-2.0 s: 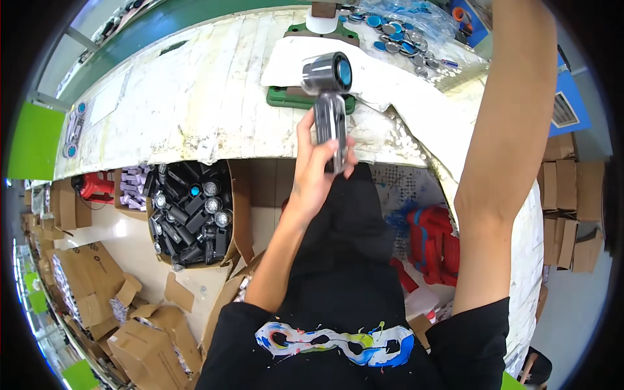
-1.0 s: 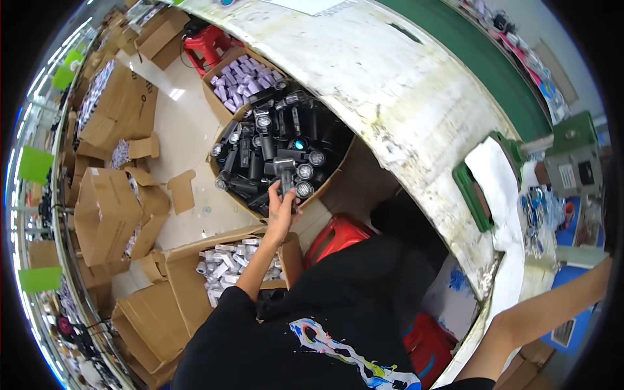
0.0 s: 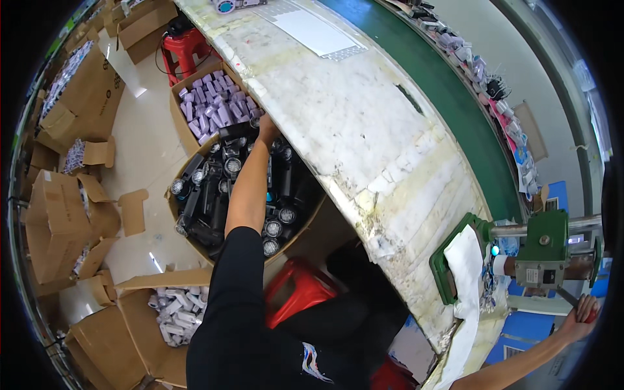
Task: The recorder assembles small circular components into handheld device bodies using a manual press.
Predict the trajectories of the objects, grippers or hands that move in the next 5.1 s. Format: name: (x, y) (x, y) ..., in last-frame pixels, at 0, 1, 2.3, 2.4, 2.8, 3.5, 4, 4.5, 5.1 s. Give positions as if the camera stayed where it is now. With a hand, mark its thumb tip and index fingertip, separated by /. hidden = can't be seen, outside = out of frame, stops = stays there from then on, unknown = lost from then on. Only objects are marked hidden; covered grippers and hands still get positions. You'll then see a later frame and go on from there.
left hand: (282, 114)/(281, 105) (309, 140)/(305, 124) (360, 329)/(369, 317) (369, 339)/(381, 327) (361, 337)/(375, 325) (357, 335)/(373, 325) (358, 335)/(375, 325) (382, 303)/(386, 290) (357, 362)/(357, 357)

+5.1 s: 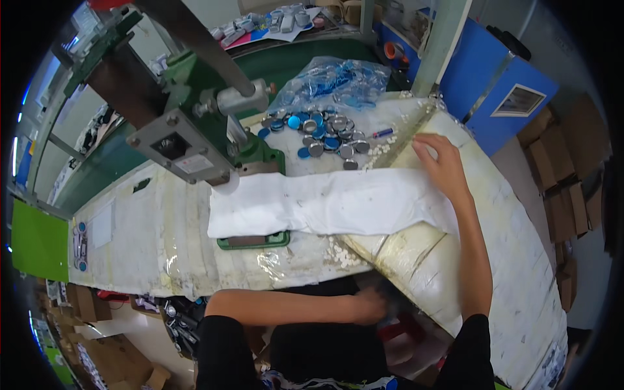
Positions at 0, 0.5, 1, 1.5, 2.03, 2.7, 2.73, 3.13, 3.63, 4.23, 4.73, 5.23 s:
small handful of blue and silver round caps: hidden hidden hidden hidden hidden hidden hidden (362, 64) (397, 154) (447, 262) (445, 256) (449, 252)
left hand: (372, 320)/(371, 314) (398, 299)/(406, 290) (393, 305)/(400, 293) (386, 308)/(393, 300) (386, 303)/(393, 299) (384, 302)/(385, 298) (385, 303)/(384, 299) (390, 304)/(392, 297) (363, 181)/(390, 191) (369, 261)/(378, 254) (380, 316)/(383, 314) (376, 311)/(380, 310)
right hand: (416, 147)/(416, 141) (327, 98)/(332, 95) (332, 99)/(341, 105) (342, 97)/(339, 92) (372, 98)/(374, 95) (359, 102)/(362, 93) (359, 102)/(360, 93) (358, 70)/(358, 60) (399, 177)/(388, 142) (443, 273)/(445, 253) (449, 244)/(451, 239) (478, 233)/(477, 229)

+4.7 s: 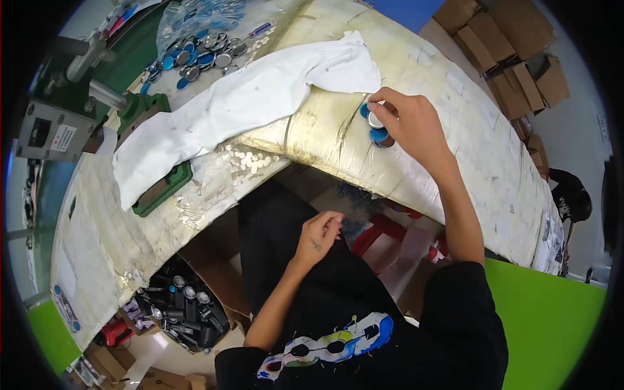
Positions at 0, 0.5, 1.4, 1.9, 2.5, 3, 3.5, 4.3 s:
left hand: (339, 222)/(341, 218) (330, 217)/(335, 215) (354, 225)/(358, 218) (359, 152)/(358, 133) (354, 129)/(352, 122) (383, 238)/(385, 229) (361, 232)/(361, 215) (360, 229)/(360, 214)
right hand: (375, 110)/(376, 105) (405, 86)/(403, 85) (394, 137)/(395, 131) (409, 128)/(409, 119) (381, 146)/(388, 140) (423, 202)/(424, 195) (409, 129)/(411, 127) (379, 100)/(381, 102)

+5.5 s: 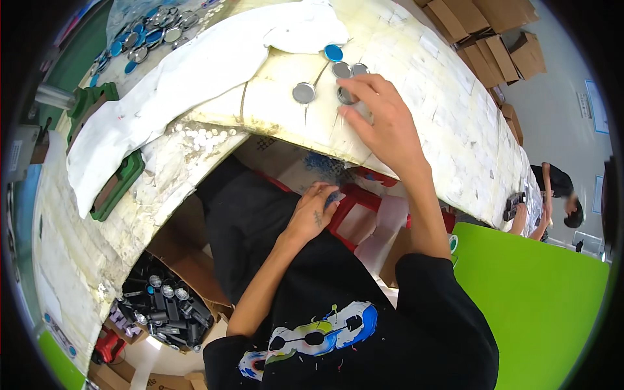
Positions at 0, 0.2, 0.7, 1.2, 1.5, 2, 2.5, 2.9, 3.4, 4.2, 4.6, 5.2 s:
small handful of blue and silver round caps: (344, 80) (346, 78) (352, 81) (353, 82) (348, 81) (349, 80) (341, 79) (328, 78) (340, 85) (345, 87) (363, 64) (400, 79)
right hand: (349, 105)/(348, 89) (364, 92)/(359, 79) (383, 88)/(378, 73) (371, 97)/(382, 68) (342, 104)/(368, 57) (397, 91)/(392, 81) (323, 109)/(348, 53) (311, 89)/(322, 66) (321, 94)/(334, 73) (326, 88)/(340, 76) (344, 58)/(351, 55) (397, 67)/(399, 69)

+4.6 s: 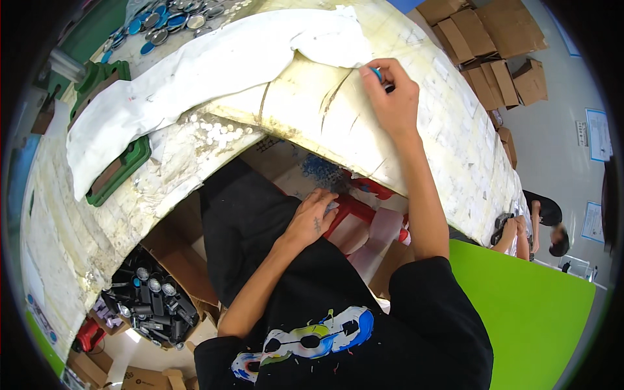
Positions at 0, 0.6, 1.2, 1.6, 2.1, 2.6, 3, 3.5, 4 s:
small handful of blue and silver round caps: (381, 80) (413, 98) (414, 112) outside (165, 26) hidden hidden hidden hidden
left hand: (334, 211)/(335, 195) (334, 211)/(335, 197) (339, 210)/(339, 196) (339, 208)/(338, 192) (337, 207)/(336, 191) (339, 213)/(341, 198) (335, 209)/(337, 194) (301, 207)/(302, 197) (247, 158)/(248, 132)
right hand: (364, 71)/(370, 69) (412, 86)/(412, 88) (411, 96)/(411, 99) outside outside (404, 141)/(412, 123) (384, 128)/(392, 112) (385, 86)/(393, 67) (365, 92)/(369, 79)

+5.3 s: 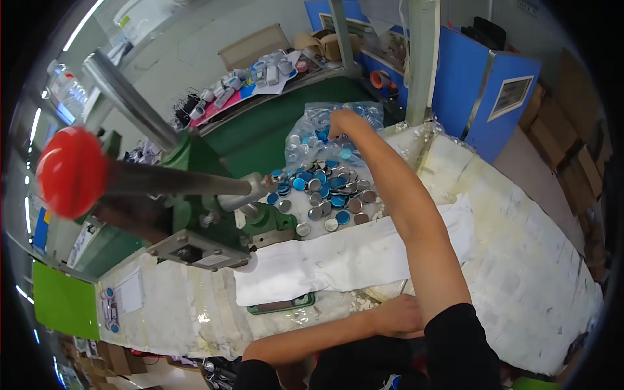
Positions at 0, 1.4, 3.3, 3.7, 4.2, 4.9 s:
large handful of blue and silver round caps: hidden hidden (344, 115) (379, 115) (490, 274) (486, 285)
left hand: (426, 329)/(426, 319) (423, 332)/(435, 318) (433, 329)/(431, 321) (432, 328)/(422, 321) (451, 314)/(450, 306) (469, 308)/(476, 288)
right hand: (330, 140)/(333, 128) (306, 153)/(314, 127) (339, 110)/(339, 111) (383, 108)/(376, 111) (491, 272)/(491, 263) (496, 301)/(499, 278)

